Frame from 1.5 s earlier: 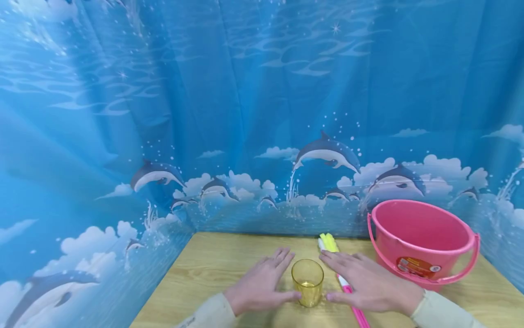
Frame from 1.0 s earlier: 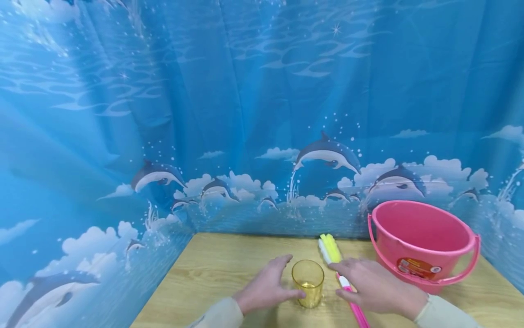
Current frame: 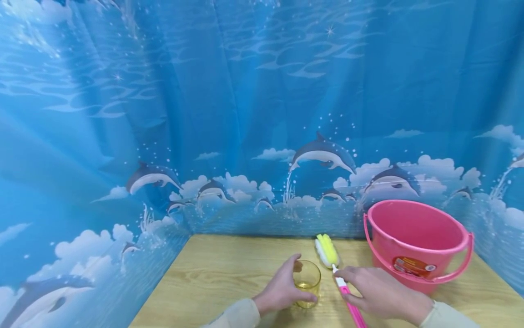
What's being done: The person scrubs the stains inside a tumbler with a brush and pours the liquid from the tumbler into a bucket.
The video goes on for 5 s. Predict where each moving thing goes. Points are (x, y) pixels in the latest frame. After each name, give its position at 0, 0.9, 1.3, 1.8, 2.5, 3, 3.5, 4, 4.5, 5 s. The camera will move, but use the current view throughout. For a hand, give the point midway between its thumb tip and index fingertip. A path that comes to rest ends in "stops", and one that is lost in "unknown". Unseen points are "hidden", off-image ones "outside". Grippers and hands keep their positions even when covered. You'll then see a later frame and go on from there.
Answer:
pink-handled sponge brush: (340, 280) (340, 280) (340, 280) (340, 280) (339, 278) (340, 277) (340, 275) (344, 257) (344, 240) (339, 228)
right hand: (336, 289) (332, 291) (337, 288) (341, 292) (342, 300) (340, 297) (339, 287) (341, 265) (340, 247) (335, 227)

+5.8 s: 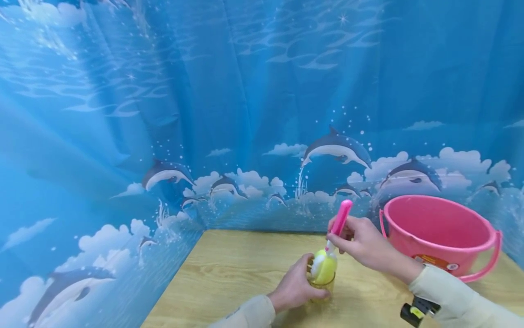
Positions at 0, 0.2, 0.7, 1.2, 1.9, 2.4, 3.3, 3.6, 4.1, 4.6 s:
pink-handled sponge brush: (332, 241) (331, 241) (324, 245) (322, 247) (323, 244) (318, 249) (322, 246) (323, 247) (324, 247) (322, 253)
right hand: (327, 235) (324, 236) (318, 243) (315, 248) (316, 245) (312, 252) (315, 247) (317, 250) (317, 250) (314, 255)

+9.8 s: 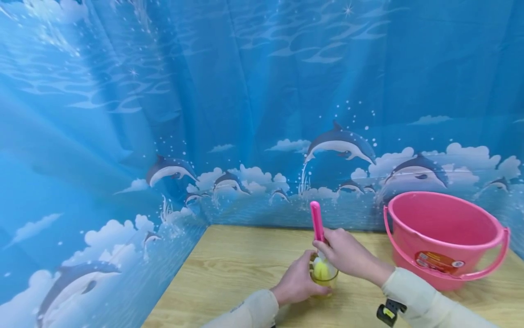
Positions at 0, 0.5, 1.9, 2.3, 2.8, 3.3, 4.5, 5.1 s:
pink-handled sponge brush: (319, 242) (327, 239) (328, 240) (323, 244) (327, 237) (330, 249) (317, 239) (337, 244)
right hand: (315, 246) (320, 242) (320, 239) (317, 245) (321, 239) (321, 249) (312, 243) (330, 243)

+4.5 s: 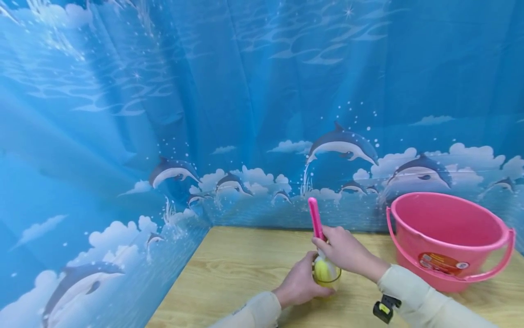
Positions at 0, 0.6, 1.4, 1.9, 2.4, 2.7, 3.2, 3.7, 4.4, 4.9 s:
pink-handled sponge brush: (319, 240) (340, 245) (321, 266) (313, 252) (322, 238) (332, 237) (343, 242) (344, 262) (324, 274) (315, 263)
right hand: (314, 244) (332, 244) (314, 268) (306, 250) (317, 239) (326, 238) (336, 242) (335, 262) (318, 279) (306, 261)

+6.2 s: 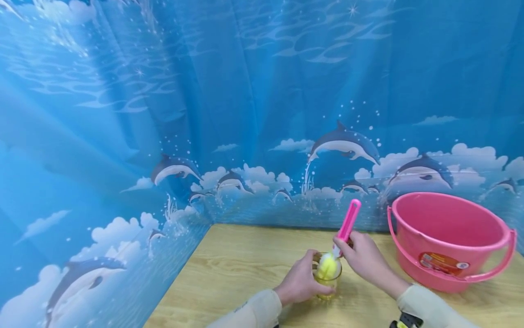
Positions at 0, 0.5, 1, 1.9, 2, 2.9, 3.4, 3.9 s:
pink-handled sponge brush: (341, 241) (341, 257) (327, 271) (321, 239) (325, 236) (346, 242) (337, 262) (321, 259)
right hand: (334, 241) (333, 258) (319, 276) (314, 233) (318, 229) (343, 232) (331, 262) (313, 258)

